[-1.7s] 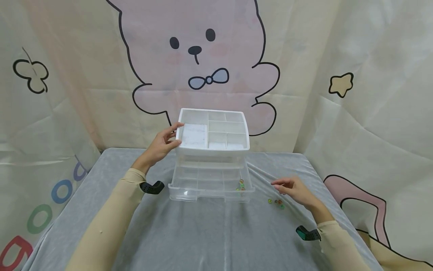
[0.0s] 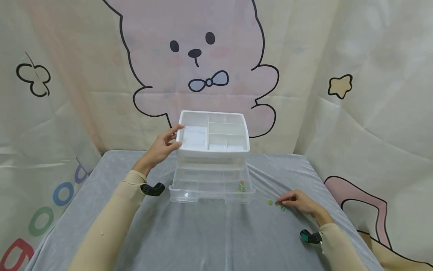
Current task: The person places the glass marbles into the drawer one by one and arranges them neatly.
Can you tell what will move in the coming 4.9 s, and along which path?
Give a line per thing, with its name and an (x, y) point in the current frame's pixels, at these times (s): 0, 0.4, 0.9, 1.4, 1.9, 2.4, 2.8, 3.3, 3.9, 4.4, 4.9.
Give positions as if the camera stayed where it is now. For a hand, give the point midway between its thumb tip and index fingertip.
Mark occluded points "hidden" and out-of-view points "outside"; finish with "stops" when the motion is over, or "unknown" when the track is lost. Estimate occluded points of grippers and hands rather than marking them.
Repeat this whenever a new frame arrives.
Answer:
red-orange glass marble: (280, 202) (280, 204) (281, 200) (281, 192) (278, 188) (275, 182) (272, 179) (267, 176) (262, 172) (256, 170) (252, 171)
right hand: (284, 204) (284, 205) (285, 201) (286, 194) (283, 190) (279, 184) (276, 180) (271, 178) (266, 174) (261, 173) (256, 173)

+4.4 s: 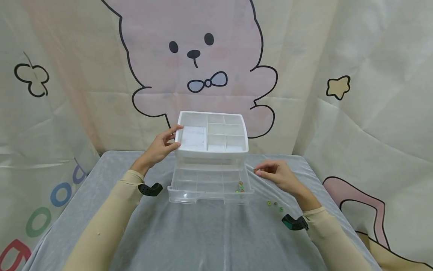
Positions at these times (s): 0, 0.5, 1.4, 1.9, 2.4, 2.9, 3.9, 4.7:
red-orange glass marble: (255, 171) (251, 171) (240, 173) (237, 174) (237, 185) stops
right hand: (260, 173) (255, 174) (243, 176) (242, 176) (243, 176) (250, 172) (265, 177) (267, 185)

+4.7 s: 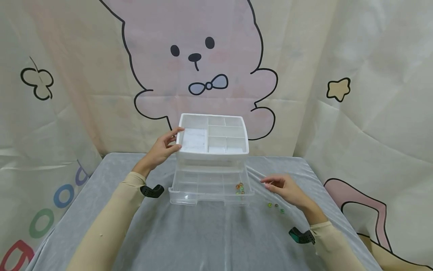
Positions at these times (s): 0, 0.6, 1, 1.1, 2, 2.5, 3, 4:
right hand: (268, 186) (268, 192) (270, 195) (271, 196) (285, 208) (285, 211) (284, 212) (287, 208)

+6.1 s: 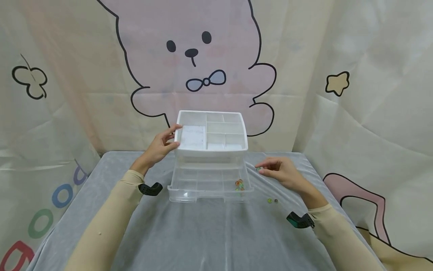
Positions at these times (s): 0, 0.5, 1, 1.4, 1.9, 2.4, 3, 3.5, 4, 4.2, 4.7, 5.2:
green glass marble: (258, 169) (246, 165) (238, 164) (239, 163) (239, 164) (240, 178) stops
right hand: (262, 171) (248, 168) (242, 167) (242, 165) (241, 166) (242, 166) (250, 162) (259, 164) (269, 172) (271, 179) (275, 188) (280, 199)

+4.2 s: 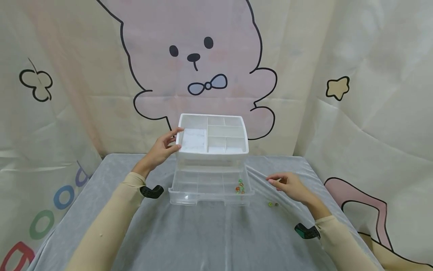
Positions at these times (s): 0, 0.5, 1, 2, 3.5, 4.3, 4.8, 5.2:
dark glass marble: (276, 205) (276, 205) (276, 205) (276, 204) (274, 190) (270, 180) (266, 175) (260, 170)
right hand: (272, 182) (276, 191) (280, 202) (280, 207) (278, 192) (274, 182) (270, 177) (266, 173)

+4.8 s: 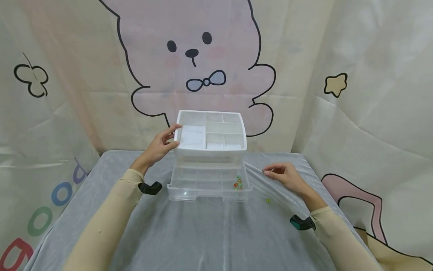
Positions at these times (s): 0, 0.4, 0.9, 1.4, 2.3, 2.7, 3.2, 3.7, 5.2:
dark glass marble: (264, 172) (259, 167) (252, 164) (242, 164) (235, 165) (235, 166) (235, 178) stops
right hand: (268, 173) (264, 169) (256, 167) (246, 167) (238, 168) (238, 169) (240, 168) (245, 167) (262, 171)

